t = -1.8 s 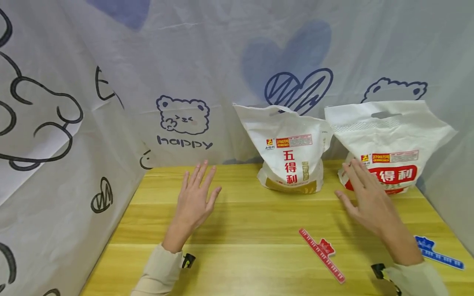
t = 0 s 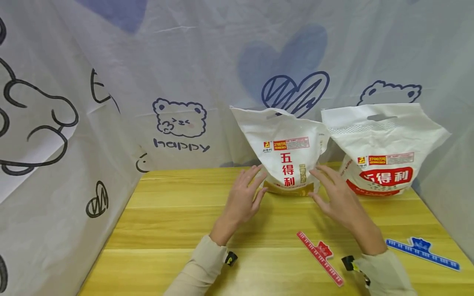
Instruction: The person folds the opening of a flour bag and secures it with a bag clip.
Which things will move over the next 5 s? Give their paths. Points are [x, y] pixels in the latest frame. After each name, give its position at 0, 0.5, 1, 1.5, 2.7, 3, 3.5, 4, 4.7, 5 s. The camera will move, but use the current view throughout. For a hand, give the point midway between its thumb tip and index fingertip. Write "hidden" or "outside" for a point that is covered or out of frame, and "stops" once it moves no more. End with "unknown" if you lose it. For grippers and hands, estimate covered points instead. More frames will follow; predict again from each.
white flour bag with gold base: [286, 154] [286, 154] [286, 154] [285, 155] [283, 156] [283, 157] [282, 159] [279, 160] [275, 162] [274, 163]
left hand: [264, 179] [272, 179] [277, 179] [277, 180] [279, 178] [279, 178] [278, 180] [276, 182] [273, 184] [271, 186]
right hand: [305, 181] [298, 183] [297, 180] [297, 180] [295, 178] [296, 177] [296, 179] [294, 181] [291, 183] [290, 185]

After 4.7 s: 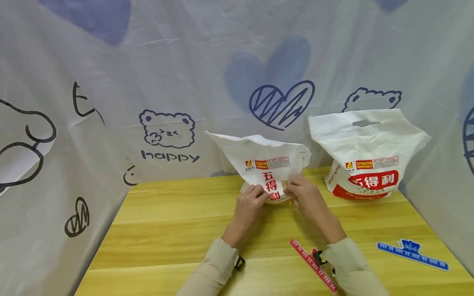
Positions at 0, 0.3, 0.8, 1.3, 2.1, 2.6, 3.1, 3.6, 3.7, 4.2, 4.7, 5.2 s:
white flour bag with gold base: [266, 169] [264, 171] [261, 174] [258, 177] [253, 183] [252, 186] [249, 190] [247, 194] stops
left hand: [264, 192] [262, 194] [260, 197] [256, 200] [252, 207] [250, 210] [248, 214] [247, 219] [246, 220] [245, 224] stops
right hand: [282, 190] [281, 192] [279, 195] [276, 198] [271, 204] [269, 208] [268, 212] [268, 215] [267, 216] stops

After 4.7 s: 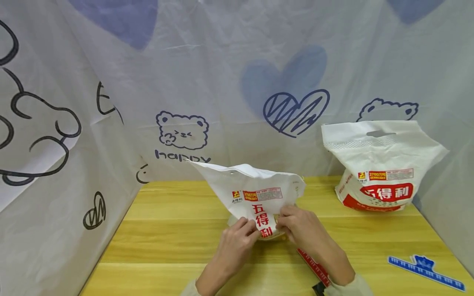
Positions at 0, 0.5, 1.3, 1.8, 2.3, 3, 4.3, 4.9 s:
left hand: [254, 227] [252, 228] [255, 207] [255, 185] [258, 165] [255, 167] [249, 163] [243, 166]
right hand: [276, 223] [276, 224] [283, 207] [296, 188] [301, 180] [297, 182] [290, 190] [290, 187]

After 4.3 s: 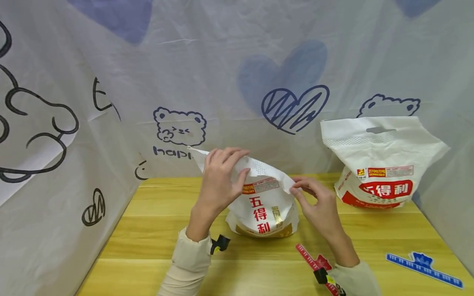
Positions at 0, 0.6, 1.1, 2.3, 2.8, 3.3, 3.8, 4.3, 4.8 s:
left hand: [247, 160] [241, 164] [241, 168] [232, 171] stops
right hand: [288, 188] [288, 184] [292, 184] [294, 183] [294, 184] [295, 185] [304, 190] [310, 200] [313, 212]

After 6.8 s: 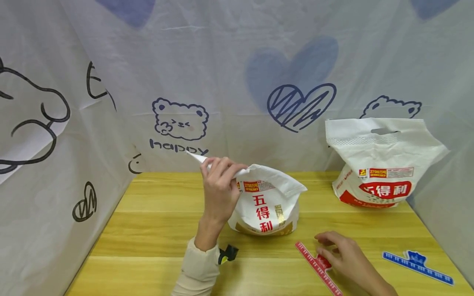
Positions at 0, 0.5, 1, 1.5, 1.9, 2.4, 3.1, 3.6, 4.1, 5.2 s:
red bag clip: [319, 268] [319, 268] [320, 269] [319, 268] [320, 269] [324, 268] [333, 269] [336, 268] [337, 266] [339, 248]
right hand: [310, 239] [309, 246] [310, 252] [310, 251] [311, 251] [312, 248] [318, 248] [322, 250] [322, 251] [327, 236]

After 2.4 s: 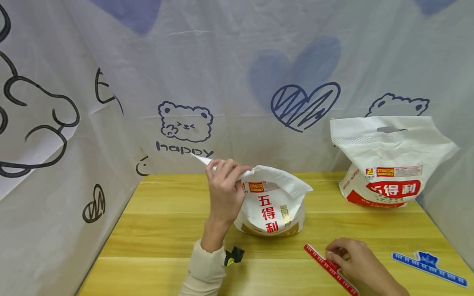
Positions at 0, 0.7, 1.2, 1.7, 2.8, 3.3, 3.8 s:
red bag clip: [331, 269] [340, 269] [344, 269] [345, 267] [346, 248] [346, 238] [348, 230]
right hand: [319, 249] [325, 249] [329, 251] [329, 251] [333, 236] [335, 227] [337, 221]

